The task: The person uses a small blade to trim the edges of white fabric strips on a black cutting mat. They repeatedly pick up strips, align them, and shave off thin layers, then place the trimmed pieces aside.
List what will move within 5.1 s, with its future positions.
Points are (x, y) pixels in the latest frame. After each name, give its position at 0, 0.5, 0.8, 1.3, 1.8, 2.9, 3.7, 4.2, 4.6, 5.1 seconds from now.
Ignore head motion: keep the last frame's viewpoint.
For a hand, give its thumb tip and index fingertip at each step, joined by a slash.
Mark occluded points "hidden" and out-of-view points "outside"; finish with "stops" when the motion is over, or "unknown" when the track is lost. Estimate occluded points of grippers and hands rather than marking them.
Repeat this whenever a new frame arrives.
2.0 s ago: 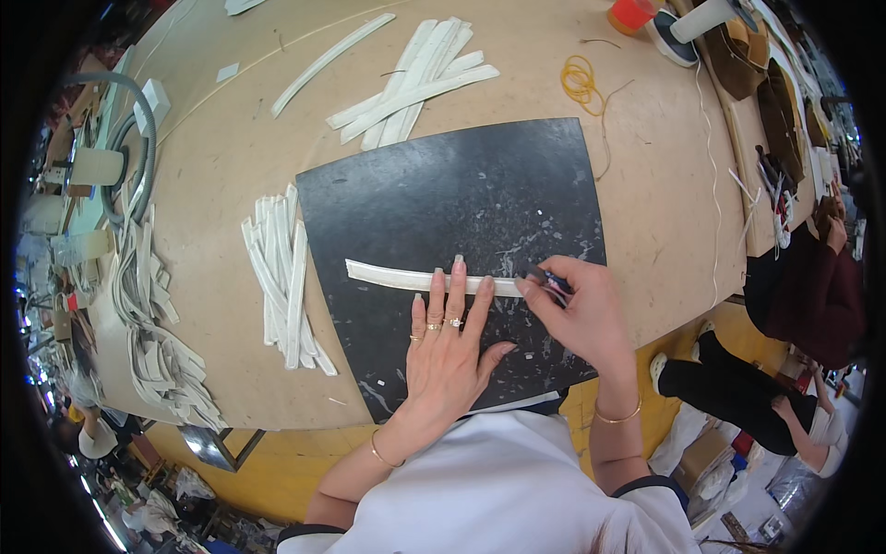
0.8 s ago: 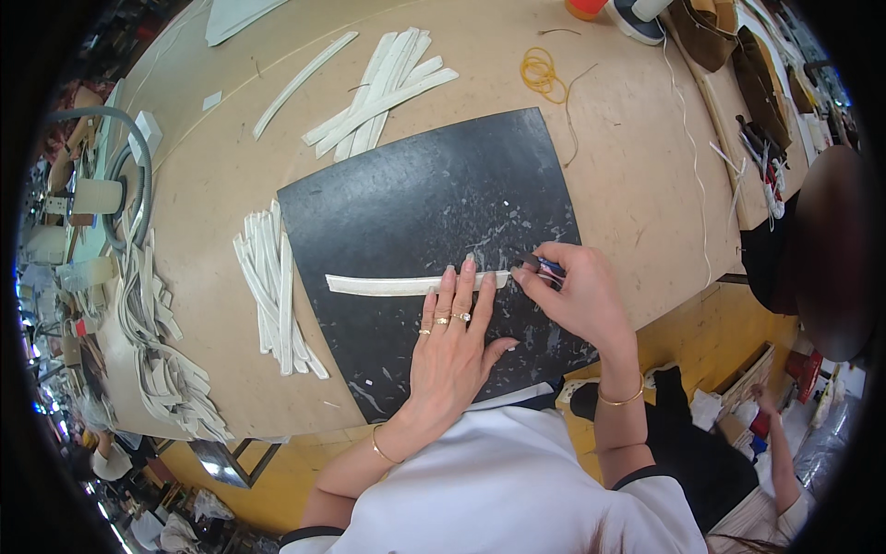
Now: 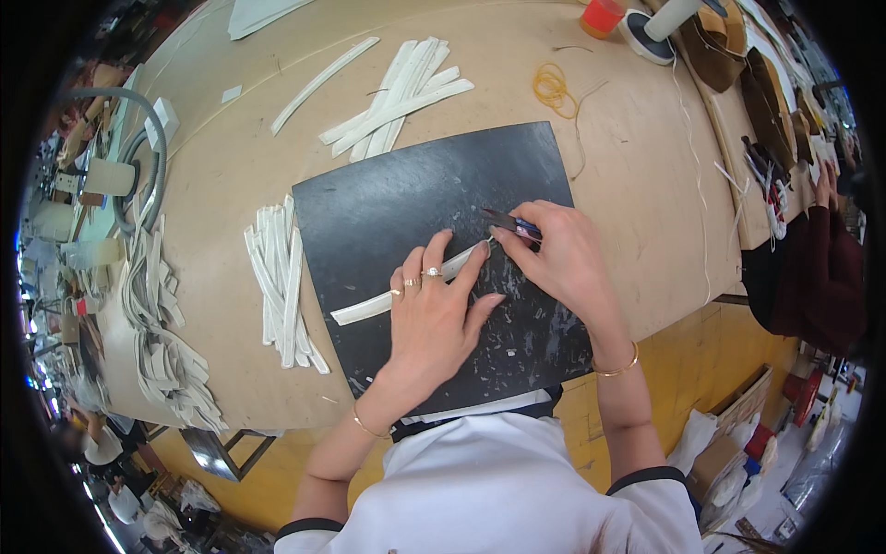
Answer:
thread snips with blue and pink handle: (515, 224) (516, 258) (512, 242) (504, 272) (500, 295) (742, 292) (443, 258) (434, 264) (449, 284) (444, 282)
white fabric strip: (410, 288) (477, 261) (476, 261) (480, 258) (479, 257) (451, 302) (462, 307) (440, 299) (426, 293) (424, 292)
long thin white tape: (706, 235) (696, 220) (694, 215) (694, 215) (694, 215) (691, 328) (565, 295) (532, 294) stops
left hand: (489, 296)/(481, 246) (452, 296)/(471, 257) (451, 298)/(469, 258) (454, 291)/(473, 251) (455, 290)/(474, 249) (410, 277)/(376, 251) (484, 362)/(461, 311) (415, 325)/(400, 289) stops
right hand: (502, 229)/(519, 226) (501, 263)/(505, 244) (500, 249)/(499, 231) (505, 276)/(499, 254) (513, 286)/(486, 257) (717, 278)/(729, 263) (412, 263)/(459, 274) (411, 273)/(436, 275) (426, 286)/(447, 293) (424, 287)/(448, 291)

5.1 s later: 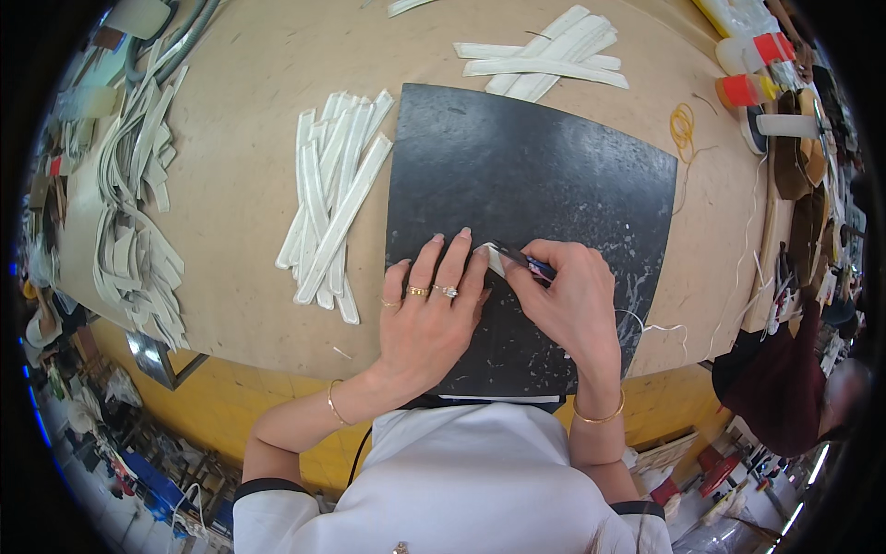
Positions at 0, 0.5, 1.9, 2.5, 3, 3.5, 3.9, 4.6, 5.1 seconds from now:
thread snips with blue and pink handle: (529, 263) (538, 279) (553, 274) (545, 277) (602, 291) (607, 290) (603, 288) (528, 264) (584, 276)
white fabric strip: (501, 265) (497, 268) (511, 272) (512, 273) (523, 276) (520, 277) (517, 276) (485, 263) (492, 267)
long thin white tape: (676, 328) (680, 339) (680, 356) (684, 358) (685, 359) (688, 357) (691, 359) (673, 362) (671, 360)
left hand: (471, 291)/(479, 252) (462, 306)/(462, 256) (510, 318)/(502, 267) (505, 339)/(502, 275) (510, 344)/(493, 268) (519, 332)/(491, 264) (548, 351)/(522, 275) (505, 346)/(494, 267) (513, 347)/(475, 254)
right hand: (508, 261)/(525, 273) (514, 274)/(526, 283) (532, 273)/(545, 279) (531, 276)/(540, 277) (573, 281)/(585, 294) (584, 283)/(595, 293) (581, 282)/(592, 290) (511, 265)/(531, 281) (558, 271)/(575, 284)

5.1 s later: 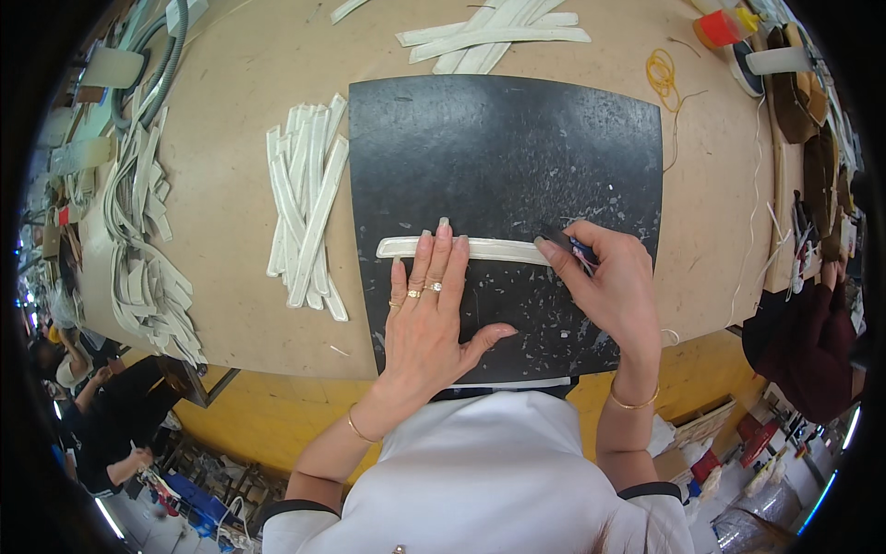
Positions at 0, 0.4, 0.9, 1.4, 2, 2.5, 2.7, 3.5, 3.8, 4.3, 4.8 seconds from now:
thread snips with blue and pink handle: (573, 248) (575, 255) (533, 243) (528, 244) (562, 246) (605, 265) (601, 266) (618, 276) (605, 272) (601, 269) (702, 250)
long thin white tape: (671, 332) (671, 331) (669, 333) (660, 337) (659, 337) (736, 295) (738, 297) (744, 298) (746, 293) (750, 293) (655, 244)
left hand: (509, 330)/(454, 239) (517, 323)/(478, 242) (515, 322)/(476, 246) unknown
right hand: (544, 245)/(566, 257) (539, 248)/(562, 264) (497, 241)/(528, 261) (494, 235)/(537, 269) (535, 243)/(555, 256) (574, 258)/(588, 262) (576, 256)/(588, 264) (592, 269)/(603, 273) (588, 272)/(600, 271) (591, 274)/(601, 265) (688, 245)/(699, 240)

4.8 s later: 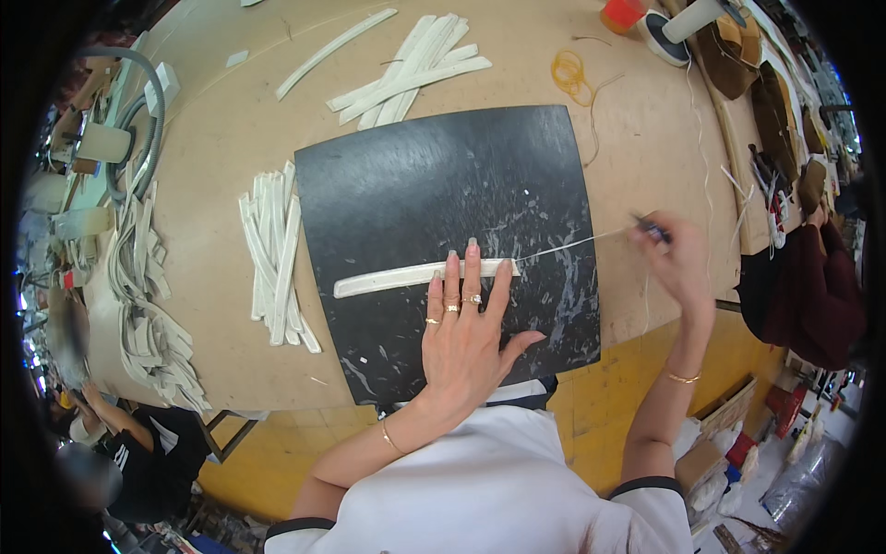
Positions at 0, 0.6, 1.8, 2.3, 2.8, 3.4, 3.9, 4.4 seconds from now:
thread snips with blue and pink handle: (652, 230) (548, 248) (574, 245) (563, 229) (550, 213) (562, 228) (566, 209) (613, 240)
white fabric strip: (422, 273) (425, 273) (425, 269) (434, 270) (431, 278) (422, 307) hidden hidden
white fabric strip: (332, 47) (332, 47) (332, 47) (332, 47) (332, 47) (332, 47) (338, 53) (312, 37)
long thin white tape: (602, 237) (621, 289) (634, 305) (614, 272) (615, 240) (590, 212) (635, 297) (577, 205)
left hand: (537, 334)/(506, 261) (532, 297)/(501, 234) (512, 318)/(462, 247) (422, 360)/(367, 312) (406, 343)/(367, 301) (401, 324)/(386, 319) (305, 118)/(294, 104) (313, 62)/(313, 56)
right hand: (636, 229)/(648, 221) (543, 267)/(553, 234) (554, 247)/(569, 211) (412, 309)/(399, 282) (548, 231)/(556, 211) (543, 221)/(548, 201) (555, 204)/(558, 194) (586, 239)/(617, 210)

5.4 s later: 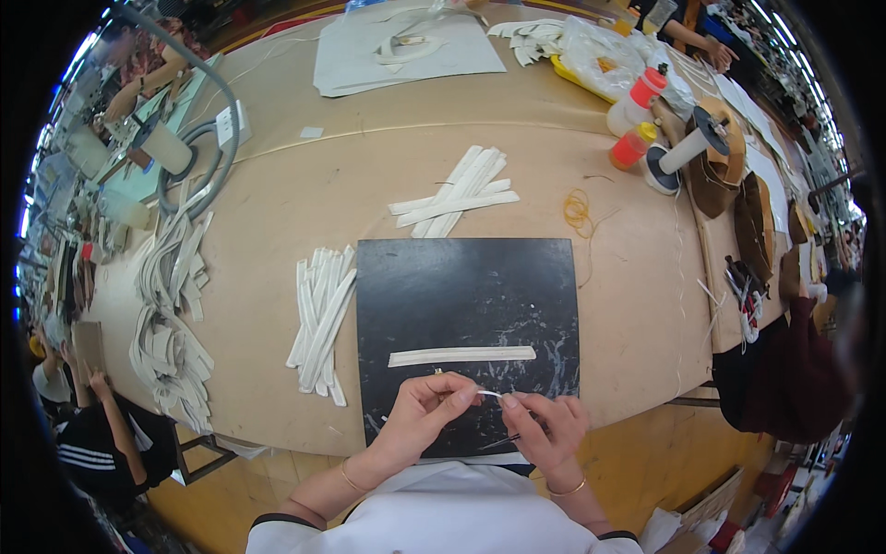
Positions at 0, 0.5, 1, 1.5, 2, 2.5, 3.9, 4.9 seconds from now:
thread snips with blue and pink handle: (526, 427) (500, 418) (438, 365) (438, 357) (431, 350) (450, 347) (445, 351) (430, 352)
long thin white tape: (490, 393) (452, 420) (630, 329) (609, 309) (607, 312) (617, 319) (601, 333) (600, 324)
left hand: (468, 391)/(483, 391) (447, 426)/(448, 419) (404, 391)/(397, 371) (414, 396)/(405, 368) (415, 393)/(401, 360) (419, 395)/(403, 358) (419, 405)/(407, 372) (420, 401)/(399, 361)
right hand: (504, 407)/(504, 399) (458, 430)/(457, 414) (431, 374)/(432, 365) (428, 363)/(434, 360) (422, 356)/(436, 359) (429, 353)/(446, 355) (423, 356)/(435, 356) (426, 361)/(433, 357)

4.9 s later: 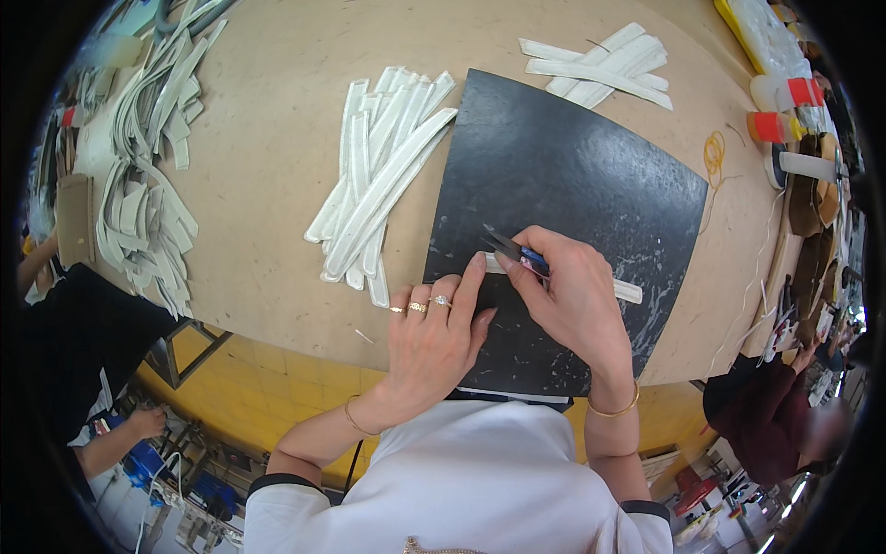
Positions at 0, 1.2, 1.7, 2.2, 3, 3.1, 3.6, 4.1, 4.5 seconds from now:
thread snips with blue and pink handle: (521, 253) (551, 263) (549, 263) (550, 259) (543, 246) (544, 248) (540, 255) stops
white fabric strip: (559, 274) (559, 277) (557, 275) (549, 272) (509, 258) (508, 258) (546, 272) stops
long thin white tape: (741, 316) (734, 333) (735, 329) (734, 323) (723, 295) (723, 295) (725, 294) (727, 300) (729, 300)
left hand: (483, 312)/(478, 257) (473, 308)/(475, 258) (509, 336)/(505, 278) (494, 323)/(500, 277) (502, 323)/(506, 276) (502, 324)/(506, 277) (503, 324)/(504, 278) (499, 325)/(492, 274) (490, 307)/(477, 254)
right hand: (514, 266)/(521, 261) (533, 265)/(546, 277) (532, 264)/(544, 271) (521, 260)/(537, 266) (512, 249)/(523, 255) (512, 249)/(523, 255) (512, 253)/(520, 251) (516, 258)/(522, 253) (515, 260)/(523, 251)

